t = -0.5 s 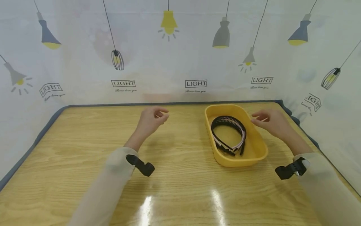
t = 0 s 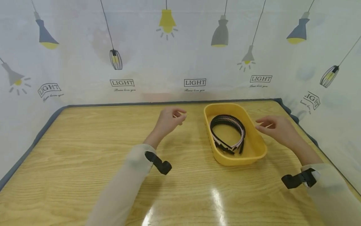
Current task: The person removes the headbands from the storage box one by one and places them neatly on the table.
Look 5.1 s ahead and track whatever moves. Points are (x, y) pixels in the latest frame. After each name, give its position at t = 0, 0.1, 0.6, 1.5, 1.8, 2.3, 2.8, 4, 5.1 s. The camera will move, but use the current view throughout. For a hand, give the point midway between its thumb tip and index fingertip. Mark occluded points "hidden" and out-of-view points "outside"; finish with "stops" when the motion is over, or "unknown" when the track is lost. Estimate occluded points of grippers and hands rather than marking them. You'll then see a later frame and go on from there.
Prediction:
left hand: (187, 114) (190, 113) (202, 112) (215, 111) (218, 111) (218, 113) (217, 115) (218, 117) (218, 112)
right hand: (253, 123) (254, 125) (255, 130) (254, 134) stops

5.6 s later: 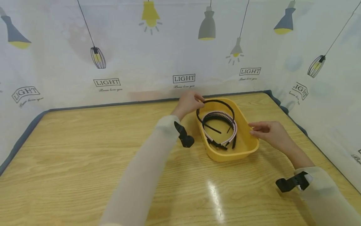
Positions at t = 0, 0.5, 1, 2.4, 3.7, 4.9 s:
thin black headband: (215, 101) (203, 97) (191, 98) (157, 104) (128, 109) (116, 114)
left hand: (204, 104) (193, 101) (182, 101) (149, 107) (121, 112) (110, 116)

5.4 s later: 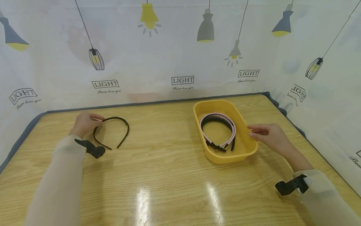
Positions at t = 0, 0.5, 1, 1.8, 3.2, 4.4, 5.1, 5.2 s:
left hand: (108, 120) (108, 122) (108, 122) (116, 111) (151, 110) (179, 114) (193, 115) (195, 115)

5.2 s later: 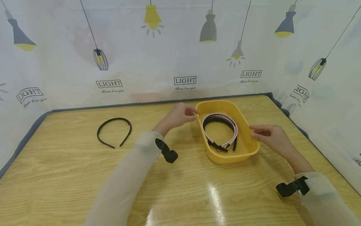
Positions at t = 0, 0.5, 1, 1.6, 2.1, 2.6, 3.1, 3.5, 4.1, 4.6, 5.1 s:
left hand: (197, 115) (205, 117) (209, 116) (210, 112) (212, 110) (212, 112) (211, 113) (212, 115) (212, 114) (213, 113) (214, 112)

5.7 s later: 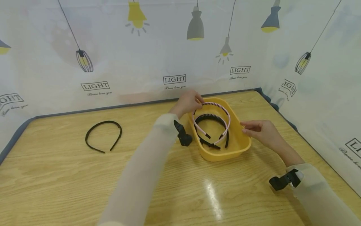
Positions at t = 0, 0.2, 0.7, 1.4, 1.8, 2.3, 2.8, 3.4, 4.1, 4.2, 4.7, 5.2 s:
pink toothed headband with black tips: (212, 104) (208, 102) (201, 100) (180, 99) (165, 101) (153, 105) (141, 110) (139, 116) stops
left hand: (202, 106) (200, 104) (193, 103) (173, 102) (160, 104) (147, 107) (137, 112) (135, 116) stops

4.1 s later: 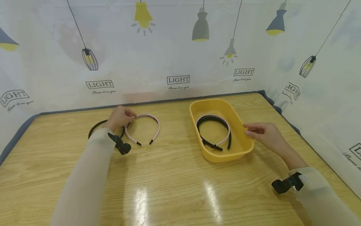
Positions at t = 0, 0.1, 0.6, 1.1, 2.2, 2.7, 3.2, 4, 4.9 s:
left hand: (138, 117) (138, 117) (138, 117) (137, 115) (160, 108) (179, 111) (193, 114) (202, 113) (205, 111)

